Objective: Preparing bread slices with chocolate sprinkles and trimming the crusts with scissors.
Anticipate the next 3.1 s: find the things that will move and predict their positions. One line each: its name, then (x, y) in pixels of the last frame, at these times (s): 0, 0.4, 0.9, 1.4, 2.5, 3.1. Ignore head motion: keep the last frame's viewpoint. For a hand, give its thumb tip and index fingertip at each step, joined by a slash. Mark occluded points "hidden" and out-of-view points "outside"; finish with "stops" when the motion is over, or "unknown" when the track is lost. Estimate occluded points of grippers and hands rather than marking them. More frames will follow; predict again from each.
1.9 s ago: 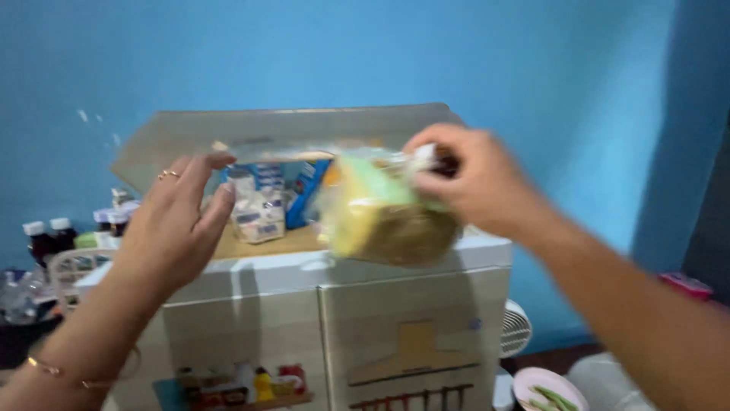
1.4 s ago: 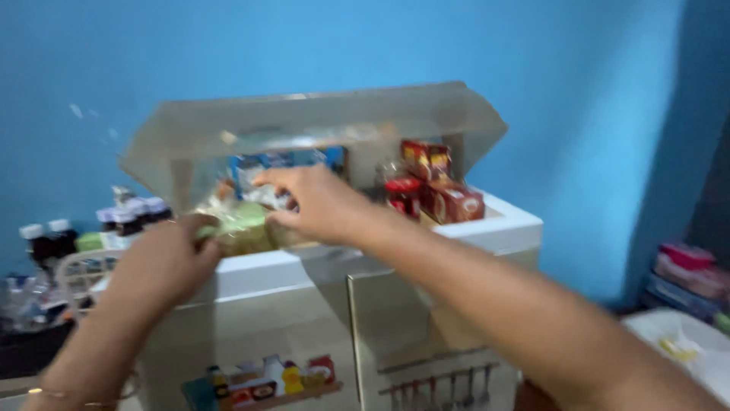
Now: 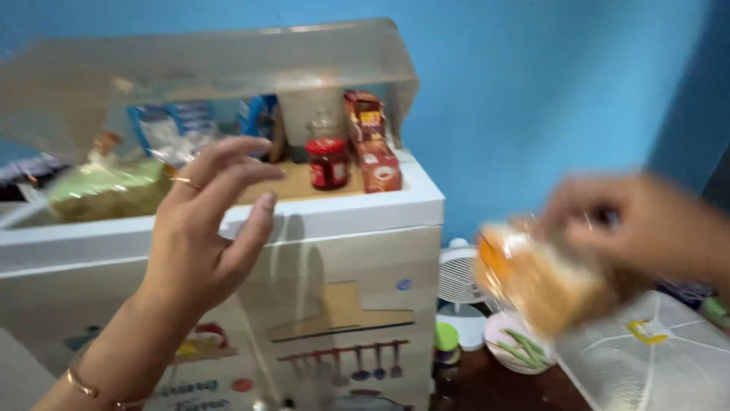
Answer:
bag of white bread: (547, 277) (243, 160) (238, 166) stops
sprinkles jar with green lid: (445, 340) (445, 340) (445, 340) (445, 340) (518, 234) (278, 68)
yellow margarine tub with blue lid: (447, 358) (447, 358) (447, 358) (447, 358) (519, 275) (343, 148)
left hand: (277, 206)/(283, 187) (203, 192)/(205, 160) (261, 189)/(257, 176) (369, 204)/(368, 179) (403, 204)/(395, 151) (334, 80)/(288, 44)
right hand: (566, 240)/(545, 234) (219, 113)/(218, 109) (417, 133)/(422, 139) (458, 349)/(460, 346) (552, 252)/(543, 257) (384, 110)/(389, 117)

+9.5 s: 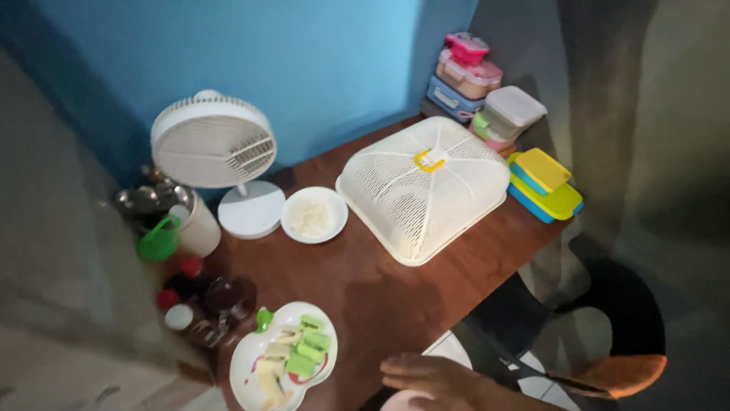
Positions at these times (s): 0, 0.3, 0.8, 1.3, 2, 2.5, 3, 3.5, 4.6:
white apple-shaped plate with sandwiches: (283, 356) (283, 356) (283, 356) (284, 370) (283, 371) (284, 373) outside outside hidden
right hand: (411, 385)/(393, 357) (452, 289)/(454, 275) (405, 297)/(401, 286) (306, 339)/(305, 325) (294, 344)/(298, 325) (307, 343)/(303, 332) unknown

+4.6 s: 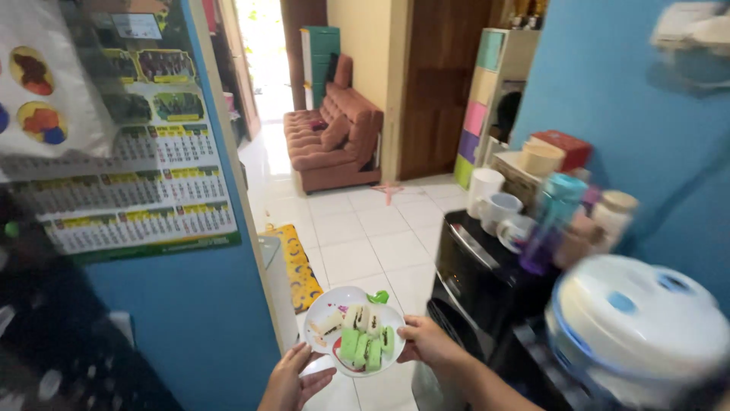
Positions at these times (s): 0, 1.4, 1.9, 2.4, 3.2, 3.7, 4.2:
white apple-shaped plate with sandwiches: (355, 331) (256, 277) (247, 270) (254, 259) hidden hidden hidden
left hand: (304, 347)/(312, 345) (263, 315)/(260, 318) (225, 380)/(231, 381) (193, 408)/(200, 406) outside unknown
right hand: (397, 330)/(386, 327) (272, 280)/(267, 281) (268, 280)/(264, 283) (279, 285)/(278, 288) outside unknown

